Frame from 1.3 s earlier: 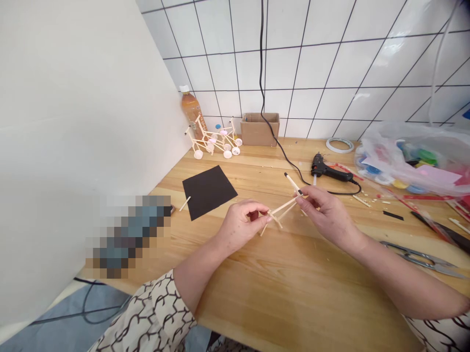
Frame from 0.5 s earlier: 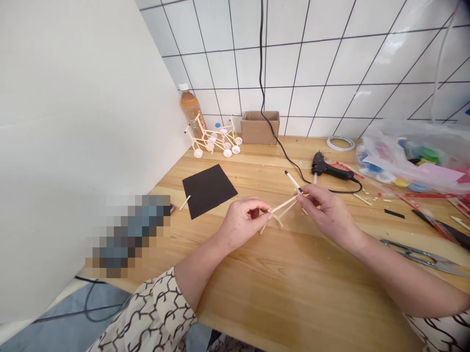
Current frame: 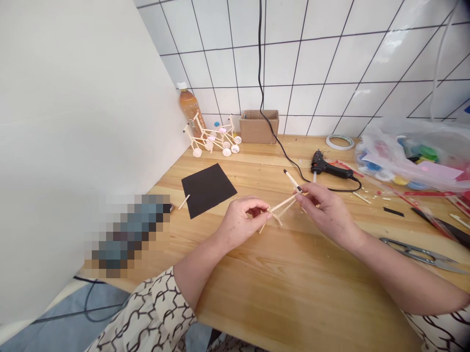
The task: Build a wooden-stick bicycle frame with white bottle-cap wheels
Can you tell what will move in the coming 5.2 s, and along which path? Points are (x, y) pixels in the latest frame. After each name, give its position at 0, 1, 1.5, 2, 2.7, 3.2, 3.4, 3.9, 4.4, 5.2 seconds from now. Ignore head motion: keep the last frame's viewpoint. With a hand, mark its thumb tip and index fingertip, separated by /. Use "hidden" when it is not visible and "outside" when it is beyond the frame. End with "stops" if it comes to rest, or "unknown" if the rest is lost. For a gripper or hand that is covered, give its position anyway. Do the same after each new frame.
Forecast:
left hand: (270, 215)/(271, 213) (271, 214)/(271, 212) (271, 215)/(271, 212) (271, 215)/(271, 212) (271, 214)/(272, 210) (272, 215)/(273, 212) (273, 216)/(274, 211) (271, 207)/(275, 206) (279, 220)/(279, 211) (279, 220)/(281, 216)

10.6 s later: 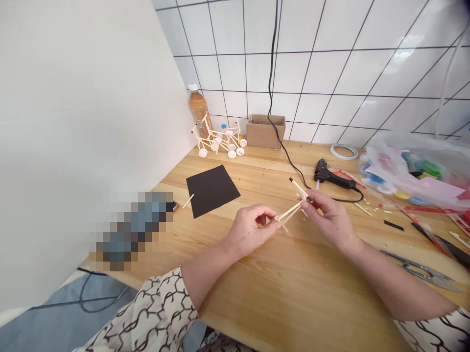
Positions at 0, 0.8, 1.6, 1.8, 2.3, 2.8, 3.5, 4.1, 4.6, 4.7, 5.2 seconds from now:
left hand: (278, 224)/(276, 221) (262, 230)/(269, 233) (264, 231)/(269, 236) (264, 233)/(267, 235) (264, 233)/(265, 233) (266, 224)/(265, 226) (274, 216)/(276, 219) (276, 214)/(278, 218) stops

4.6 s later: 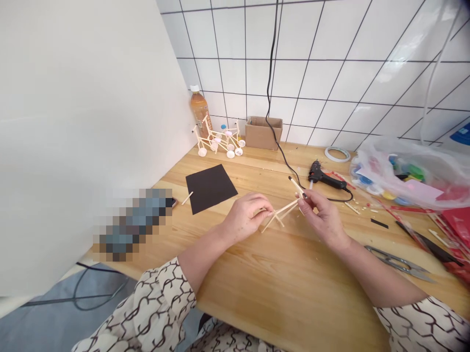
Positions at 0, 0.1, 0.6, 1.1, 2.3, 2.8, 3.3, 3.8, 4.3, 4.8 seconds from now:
red-handled pliers: (442, 255) (442, 255) (442, 255) (442, 255) hidden hidden (427, 259) (313, 248) (306, 244) (302, 240)

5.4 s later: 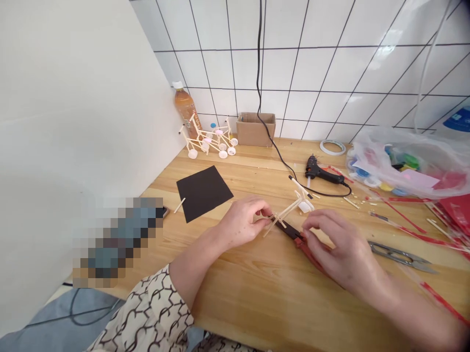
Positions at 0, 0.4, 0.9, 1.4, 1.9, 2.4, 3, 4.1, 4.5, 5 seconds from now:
wooden-stick bicycle frame: (290, 207) (289, 209) (288, 211) (287, 209) (287, 209) (289, 208) (286, 210) (286, 209) (286, 210) (282, 213)
left hand: (266, 220)/(268, 219) (260, 222)/(265, 221) (258, 221)/(264, 225) (258, 221)/(263, 224) (256, 222)/(262, 222) (260, 222)/(266, 220) (259, 223)/(267, 221) (266, 219)/(272, 217) (265, 221)/(272, 221) (259, 223)/(268, 223)
right hand: (308, 232)/(303, 232) (285, 253)/(268, 249) (278, 246)/(263, 237) (276, 248)/(264, 239) (281, 250)/(266, 240) (287, 246)/(276, 242) (289, 240)/(281, 234) (299, 203)/(300, 183) (295, 201)/(295, 191) (294, 205)/(292, 199)

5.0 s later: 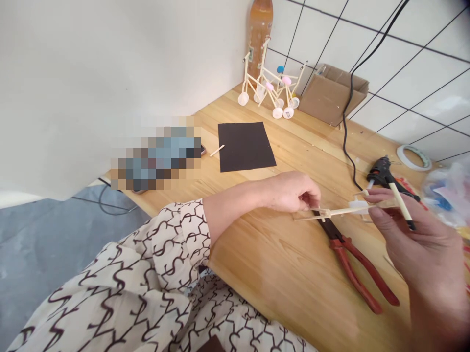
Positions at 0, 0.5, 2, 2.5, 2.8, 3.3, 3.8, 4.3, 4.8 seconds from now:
wooden-stick bicycle frame: (342, 210) (339, 210) (334, 205) (334, 206) (335, 207) (335, 209) (342, 208) (344, 211) (343, 213)
left hand: (305, 207)/(315, 212) (292, 202)/(306, 208) (287, 204)/(303, 208) (293, 206)/(302, 213) (290, 207)/(304, 214) (292, 208)/(304, 215) (302, 213)/(311, 214) (306, 211)/(313, 213) (308, 230)/(311, 219)
right hand: (368, 208)/(367, 200) (367, 207)/(360, 197) (362, 199)/(353, 196) (361, 201)/(353, 202) (362, 202)/(354, 200) (362, 203)/(356, 201) (367, 204)/(356, 204) (375, 204)/(356, 205) (374, 207)/(354, 207)

